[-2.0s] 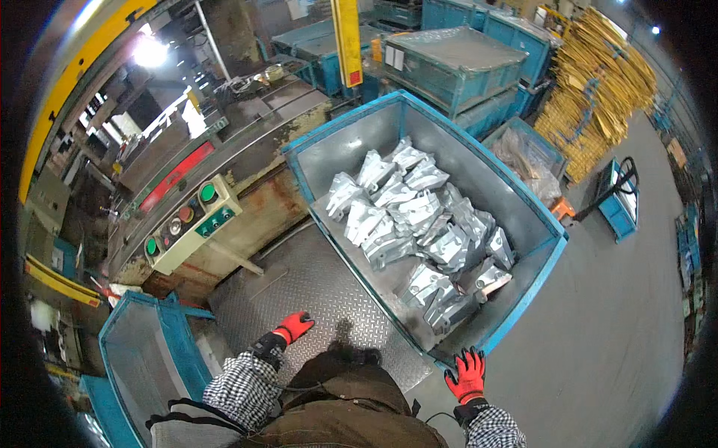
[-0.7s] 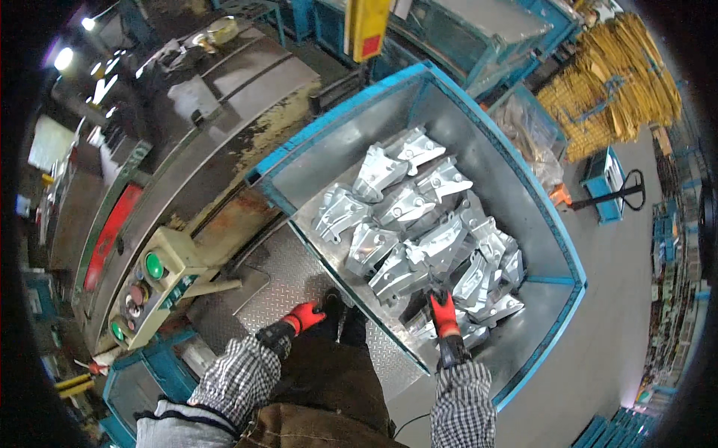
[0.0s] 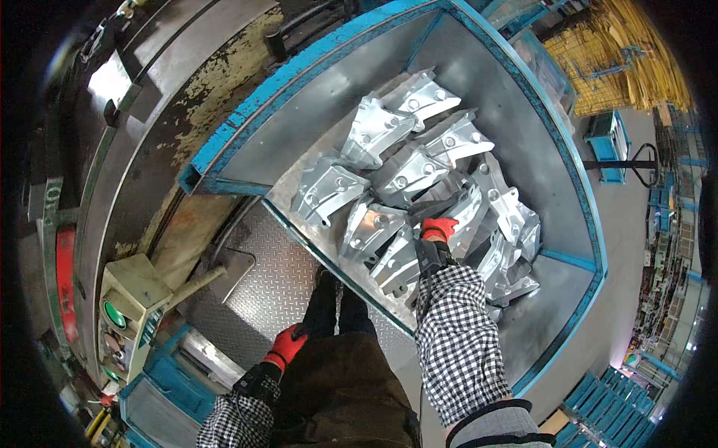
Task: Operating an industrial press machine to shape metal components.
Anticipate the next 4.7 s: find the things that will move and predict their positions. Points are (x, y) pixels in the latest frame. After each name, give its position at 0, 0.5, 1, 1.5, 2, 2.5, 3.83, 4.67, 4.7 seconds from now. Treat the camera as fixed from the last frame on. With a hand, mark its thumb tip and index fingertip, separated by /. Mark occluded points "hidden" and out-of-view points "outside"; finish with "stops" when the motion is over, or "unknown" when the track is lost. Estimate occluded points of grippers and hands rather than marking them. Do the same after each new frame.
stack of stamped silver metal brackets: (462, 215) (470, 224) (444, 308) (381, 248) (168, 74) (165, 82) (120, 78) (112, 82) (112, 84)
left hand: (306, 335)/(298, 323) (327, 325)/(321, 310) (420, 325)/(456, 296) (354, 296)/(344, 265) (145, 82)/(151, 85) (145, 85)/(143, 96) (154, 94)/(149, 66) (130, 112)/(121, 94) (132, 117)/(122, 99)
right hand: (421, 217)/(457, 221) (464, 235)/(464, 232) (465, 328)/(456, 301) (544, 220)/(516, 190) (461, 219)/(441, 212) (477, 250)/(463, 239) (449, 308)/(440, 298) (450, 318)/(443, 310) (449, 318)/(442, 310)

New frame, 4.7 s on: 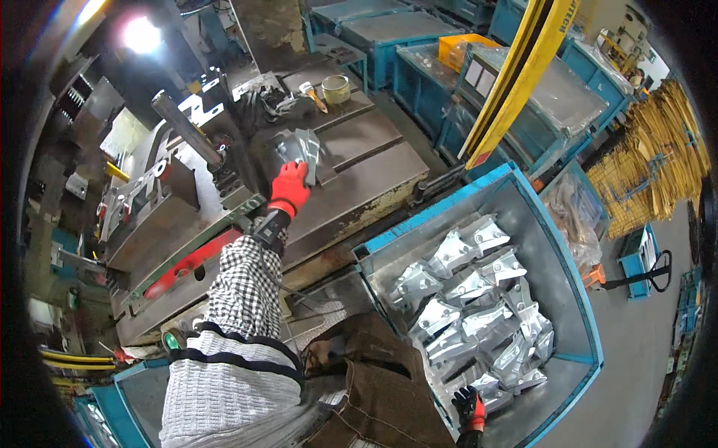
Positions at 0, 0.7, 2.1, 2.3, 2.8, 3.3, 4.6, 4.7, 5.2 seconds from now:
stamped silver metal bracket: hidden hidden (486, 324) (490, 325) (485, 335) (485, 336) (347, 257) (340, 242) (325, 169)
left hand: (305, 185)/(302, 168) (306, 181)/(293, 160) (349, 148)/(340, 123) (380, 325)/(391, 305) (356, 327)/(363, 313) (407, 341)/(415, 321) (339, 269)/(346, 249) (331, 241)/(337, 236) (282, 259)/(290, 251)
right hand: (473, 389)/(468, 386) (480, 375)/(472, 372) (454, 370)/(459, 368) (459, 320)/(476, 336) (452, 319)/(459, 333) (467, 357)/(469, 353) (373, 273)/(365, 265) (369, 250)/(362, 244) (342, 169)/(338, 167)

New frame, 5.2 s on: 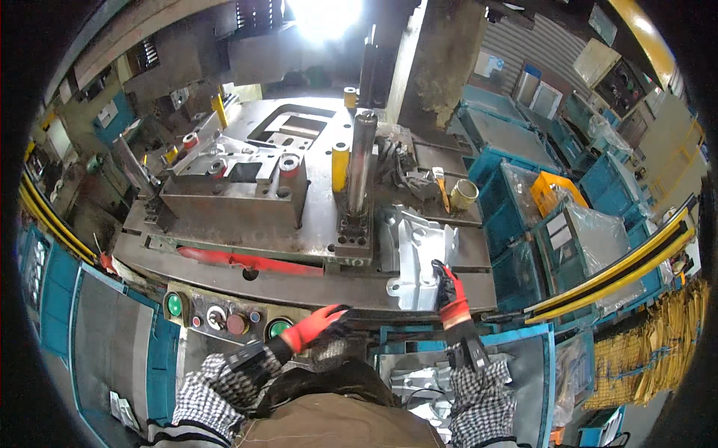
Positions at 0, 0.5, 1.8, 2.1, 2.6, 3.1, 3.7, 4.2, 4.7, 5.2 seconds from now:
stamped silver metal bracket: (422, 260) (402, 237) (402, 227) (399, 222) (399, 219) (404, 225) (406, 225) (415, 218) (412, 237) (250, 141)
left hand: (340, 313)/(348, 308) (245, 327)/(257, 329) (226, 330)/(236, 328) (227, 332)/(235, 330) (214, 344)/(223, 341) (220, 352)/(227, 347) (224, 344)/(231, 339) (227, 350)/(234, 345) (210, 346)/(217, 343) (172, 337)/(177, 332)
right hand: (434, 268)/(430, 262) (405, 231)/(405, 237) (379, 255)/(413, 222) (389, 251)/(412, 212) (387, 244)/(418, 209) (398, 251)/(423, 211) (400, 249)/(424, 210) (412, 240)/(435, 204) (436, 293)/(437, 254) (262, 162)/(262, 123)

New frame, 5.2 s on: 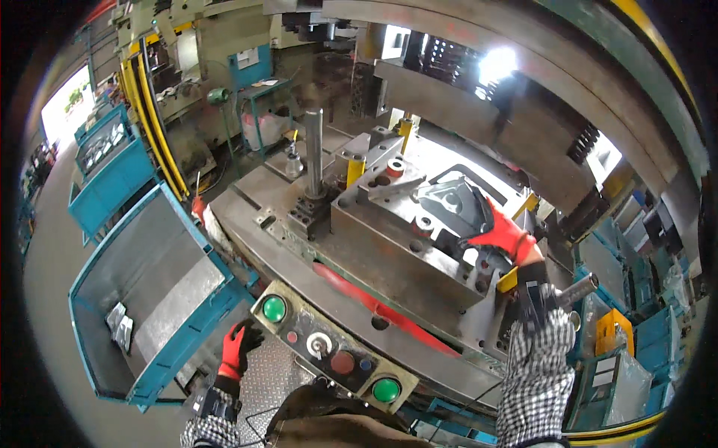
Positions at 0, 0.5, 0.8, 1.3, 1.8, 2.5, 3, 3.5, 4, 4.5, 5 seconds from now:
stamped silver metal bracket: (454, 206) (427, 210) (425, 208) (434, 211) (434, 211) (434, 211) (434, 211) (434, 211) (434, 211) (445, 218) (462, 212)
left hand: (243, 326)/(249, 321) (197, 326)/(204, 325) (221, 305)/(226, 304) (269, 311)/(256, 296) (266, 296)/(261, 296) (272, 305)/(259, 294) (272, 304)/(263, 298) (269, 300)/(260, 293) (321, 264)/(334, 243) (438, 237)/(459, 219) (460, 239)/(497, 205)
right hand: (462, 236)/(469, 192) (444, 216)/(445, 196) (432, 210)/(442, 189) (410, 405)/(410, 406) (393, 397)/(400, 402) (383, 391)/(392, 400) (381, 391)/(392, 398) (381, 390)/(393, 397) (387, 404)/(382, 407) (349, 438)/(347, 439) outside

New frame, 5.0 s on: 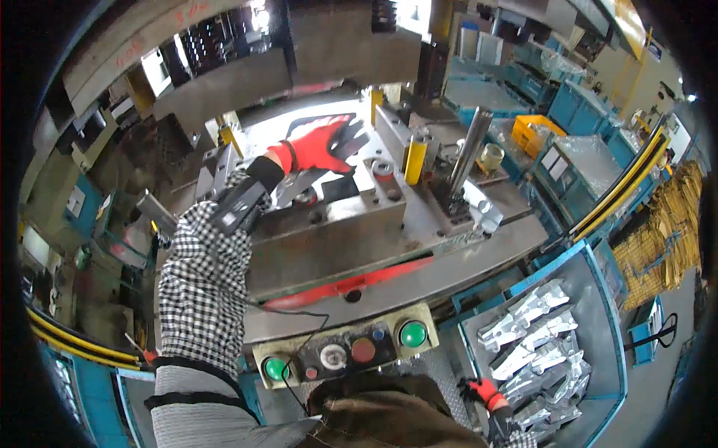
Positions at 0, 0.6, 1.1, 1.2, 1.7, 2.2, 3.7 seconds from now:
stamped silver metal bracket: (325, 157) (346, 323) (331, 312) (330, 312) (333, 320) (329, 328) (329, 328)
stamped silver metal bracket: (481, 209) (481, 209) (481, 209) (481, 209) (481, 209) (461, 199) (364, 213)
left hand: (344, 179)/(349, 124) (344, 347)/(345, 303) (325, 325)/(320, 288) (321, 323)/(317, 288) (317, 334)/(307, 305) (277, 359)/(254, 342) (269, 370)/(253, 370)
right hand: (464, 381)/(459, 384) (457, 356)/(453, 361) (456, 385)/(455, 394) (454, 385)/(454, 394) (477, 295)/(489, 283) (459, 223)/(481, 195) (407, 243)/(395, 168)

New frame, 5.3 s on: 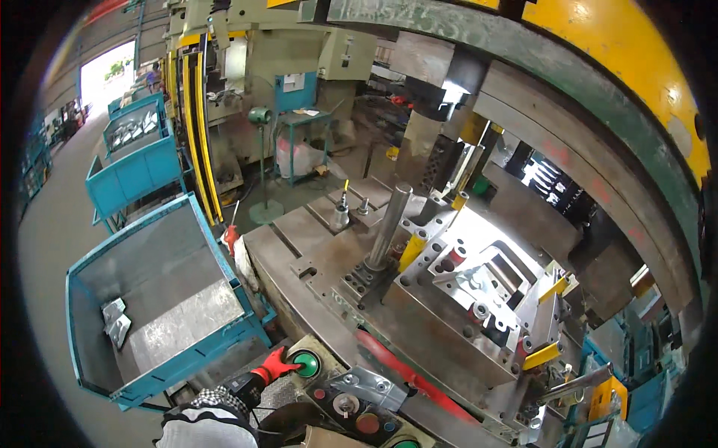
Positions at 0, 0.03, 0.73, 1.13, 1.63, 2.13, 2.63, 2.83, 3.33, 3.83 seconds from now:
stamped silver metal bracket: (477, 293) (477, 293) (477, 293) (477, 293) (477, 293) (477, 293) (477, 293) (480, 290) (501, 291) (391, 417)
left hand: (298, 363)/(281, 343) (299, 364)/(283, 343) (286, 359)/(277, 338) (286, 359)/(274, 337) (288, 360)/(280, 341) (287, 356)/(282, 336) (453, 303)/(472, 275) (480, 314)/(507, 287) (488, 311)/(520, 283) (369, 431)/(422, 412)
right hand: outside outside outside outside outside outside/(413, 447) outside/(411, 447) outside outside (523, 426)/(550, 420)

